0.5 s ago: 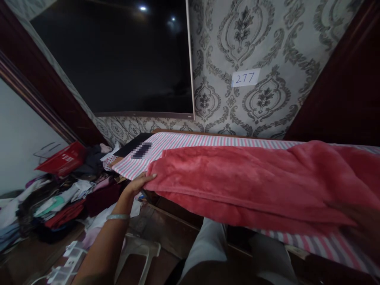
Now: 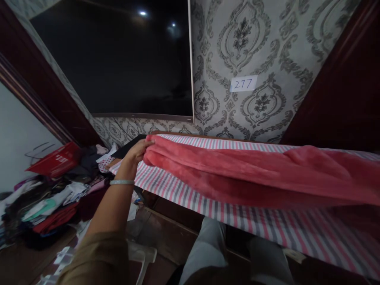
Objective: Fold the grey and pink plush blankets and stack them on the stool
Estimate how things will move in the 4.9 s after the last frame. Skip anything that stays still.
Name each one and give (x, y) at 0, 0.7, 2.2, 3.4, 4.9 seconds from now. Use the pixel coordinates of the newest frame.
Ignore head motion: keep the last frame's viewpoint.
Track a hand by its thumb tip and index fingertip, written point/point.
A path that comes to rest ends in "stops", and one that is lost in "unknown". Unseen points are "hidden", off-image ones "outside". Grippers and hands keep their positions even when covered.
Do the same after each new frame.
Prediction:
pink plush blanket: (285, 176) (274, 185) (279, 188) (267, 175) (273, 182)
left hand: (160, 147)/(157, 147) (151, 180)/(150, 183) (156, 165)/(156, 168) (161, 162)/(157, 157) unknown

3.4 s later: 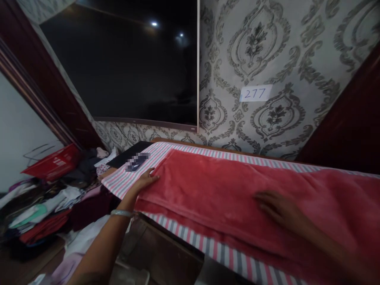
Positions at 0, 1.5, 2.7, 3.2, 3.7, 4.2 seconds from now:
pink plush blanket: (291, 207) (300, 218) (306, 225) (293, 226) (302, 225) (313, 227)
right hand: (260, 201)/(252, 197) (296, 252)/(275, 233) (305, 276)/(280, 253) (306, 279)/(285, 254) (320, 278)/(299, 261) outside/(306, 278)

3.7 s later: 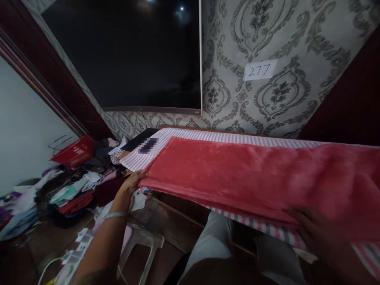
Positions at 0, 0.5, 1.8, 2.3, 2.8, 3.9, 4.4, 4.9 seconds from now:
pink plush blanket: (288, 184) (306, 190) (310, 196) (314, 179) (311, 139) (244, 158) (260, 159) (298, 166)
left hand: (152, 175)/(149, 174) (154, 177)/(152, 177) (147, 158)/(146, 149) unknown
right hand: (299, 223)/(284, 213) (294, 230)/(288, 223) (282, 227)/(278, 207) (328, 215)/(311, 202) (363, 111)/(354, 116) (267, 204)/(259, 198) (263, 200)/(255, 195) (260, 195)/(255, 190)

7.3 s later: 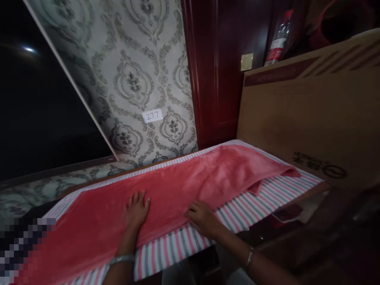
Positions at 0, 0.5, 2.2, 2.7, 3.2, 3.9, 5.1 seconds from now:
pink plush blanket: (172, 194) (172, 194) (175, 187) (172, 189) (184, 182) (181, 184) (169, 188)
right hand: (190, 220)/(185, 218) (191, 220)/(185, 217) (219, 190)/(214, 185) (263, 171)/(268, 165) (230, 133)/(230, 121) (194, 173)/(189, 156) unknown

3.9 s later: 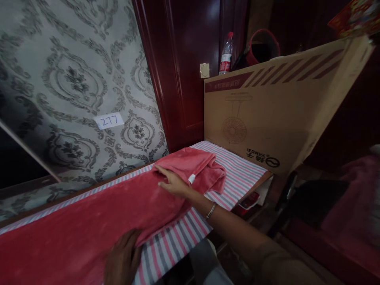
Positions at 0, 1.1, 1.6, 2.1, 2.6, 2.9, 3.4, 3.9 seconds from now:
pink plush blanket: (131, 207) (122, 214) (125, 212) (121, 213) (126, 212) (125, 210) (128, 209) (130, 206)
left hand: (137, 243)/(141, 232) (135, 246)/(140, 233) (136, 244)/(140, 233) (130, 246)/(134, 232) (132, 246)/(135, 234) (133, 245)/(135, 234) (134, 243)/(135, 232) (134, 242)/(135, 232)

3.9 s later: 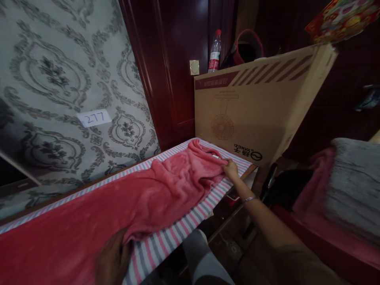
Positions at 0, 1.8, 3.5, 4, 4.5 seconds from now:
pink plush blanket: (122, 206) (52, 201) (120, 228) (133, 233) (135, 219)
left hand: (127, 240)/(128, 230) outside (98, 222)/(104, 223) (116, 189)/(115, 197) (98, 183)/(96, 189)
right hand: (223, 166)/(221, 161) (227, 107)/(229, 101) (217, 155)/(218, 152) (207, 149)/(209, 148) (214, 144)/(216, 145)

